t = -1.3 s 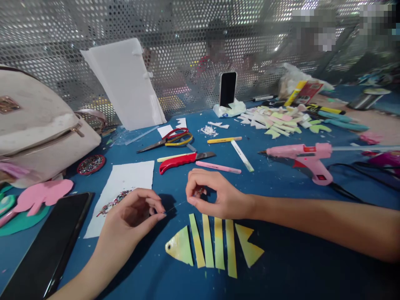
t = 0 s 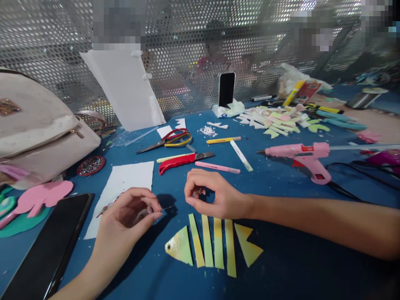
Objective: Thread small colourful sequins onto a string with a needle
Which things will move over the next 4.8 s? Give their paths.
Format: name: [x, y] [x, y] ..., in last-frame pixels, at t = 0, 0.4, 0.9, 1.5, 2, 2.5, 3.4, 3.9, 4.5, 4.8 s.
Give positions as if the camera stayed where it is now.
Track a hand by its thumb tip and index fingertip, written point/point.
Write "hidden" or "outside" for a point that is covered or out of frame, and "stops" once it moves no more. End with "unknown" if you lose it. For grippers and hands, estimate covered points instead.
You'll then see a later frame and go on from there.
thin needle with clear string: [170, 208] [173, 214] [181, 225] [184, 220] [184, 199] [182, 198] [181, 198] [181, 198] [181, 194] [178, 198]
left hand: [160, 207]/[153, 199] [161, 212]/[156, 205] [175, 221]/[172, 218] [173, 242]/[181, 254] [139, 202]/[140, 205] [128, 202]/[128, 206] [122, 198]/[121, 204] [126, 199]/[128, 203] [129, 198]/[126, 201] [157, 210]/[155, 215]
right hand: [189, 199]/[194, 204] [187, 206]/[192, 210] [182, 227]/[181, 223] [186, 211]/[184, 216] [184, 197]/[184, 199] [183, 195]/[183, 198] [183, 196]/[183, 199] [183, 196]/[183, 199] [183, 192]/[182, 193] [182, 196]/[182, 197]

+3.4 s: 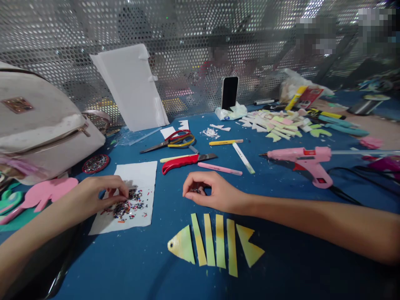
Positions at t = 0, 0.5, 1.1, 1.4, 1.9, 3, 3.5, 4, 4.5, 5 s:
thin needle with clear string: [184, 197] [184, 197] [184, 193] [181, 197] [180, 202] [179, 207] [179, 223] [182, 220] [186, 223] [186, 240]
left hand: [126, 196]/[125, 201] [130, 197]/[132, 201] [133, 195]/[130, 199] [161, 209]/[159, 213] [169, 212]/[166, 205] [173, 213]/[168, 203] [179, 223]/[174, 218] [182, 228]/[177, 219] [186, 245]/[186, 249] [183, 239]/[183, 250]
right hand: [186, 196]/[187, 198] [186, 196]/[187, 199] [186, 192]/[185, 193] [185, 195]/[185, 197] [185, 196]/[188, 198] [189, 201]/[190, 204] [184, 223]/[182, 223] [186, 216]/[185, 221] [189, 216]/[183, 223] [187, 243]/[187, 238]

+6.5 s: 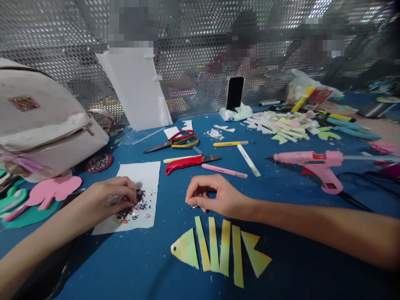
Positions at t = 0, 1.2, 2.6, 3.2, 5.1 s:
thin needle with clear string: [187, 205] [184, 201] [181, 205] [176, 207] [183, 205]
left hand: [133, 200]/[135, 206] [169, 207]/[163, 202] [168, 211]/[161, 201] [162, 208]/[155, 200] unknown
right hand: [187, 202]/[189, 204] [192, 197]/[196, 198] [194, 197]/[197, 200] [193, 198]/[195, 201] [189, 229]/[189, 219]

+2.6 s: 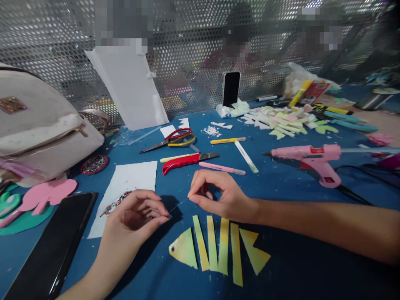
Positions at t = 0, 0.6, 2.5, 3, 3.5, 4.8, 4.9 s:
thin needle with clear string: [178, 205] [172, 207] [180, 205] [190, 204] [187, 213] [187, 219] [187, 219]
right hand: [190, 196]/[194, 199] [189, 198]/[192, 201] [186, 229]/[186, 219] [194, 203]/[194, 204] [195, 204]/[200, 209] [197, 217]/[203, 227] [197, 216]/[202, 226]

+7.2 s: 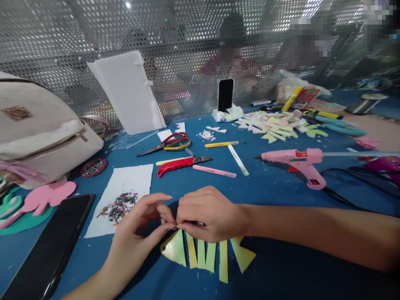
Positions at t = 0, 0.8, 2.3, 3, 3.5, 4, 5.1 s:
thin needle with clear string: [177, 225] [180, 231] [158, 176] [172, 210] [170, 208] [170, 207] [167, 211]
left hand: [170, 219]/[171, 200] [180, 223]/[174, 201] [154, 168]/[150, 172] [161, 216]/[161, 212] [160, 217]/[160, 209] [160, 217]/[160, 210] [155, 213]/[155, 207]
right hand: [179, 222]/[184, 226] [178, 227]/[180, 227] [181, 204]/[182, 205] [187, 201]/[188, 206] [188, 198]/[190, 203] stops

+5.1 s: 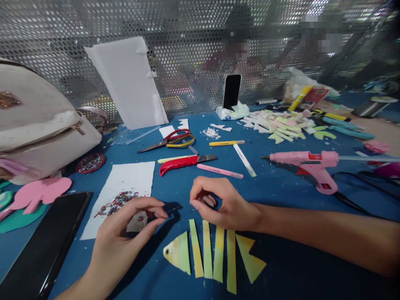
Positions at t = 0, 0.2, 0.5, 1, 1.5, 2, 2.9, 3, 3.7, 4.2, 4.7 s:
thin needle with clear string: [172, 213] [172, 213] [172, 212] [172, 210] [177, 215] [174, 216] [172, 202] [169, 192] [209, 213] [205, 212] [204, 213]
left hand: [158, 216]/[158, 209] [158, 216]/[159, 208] [156, 215]/[159, 208] [156, 215]/[159, 209] [164, 218]/[171, 216] [158, 215]/[166, 220] [152, 205]/[163, 206] [153, 198]/[162, 192] [159, 155]/[166, 142] [146, 158]/[142, 158] [141, 159]/[137, 159]
right hand: [195, 202]/[198, 208] [195, 201]/[198, 207] [195, 202]/[198, 207] [195, 202]/[197, 206] [193, 208]/[196, 214] [193, 208]/[195, 212] [190, 204]/[191, 206] [190, 204]/[190, 205] [197, 186]/[188, 195] [192, 186]/[186, 196] [192, 188]/[188, 199]

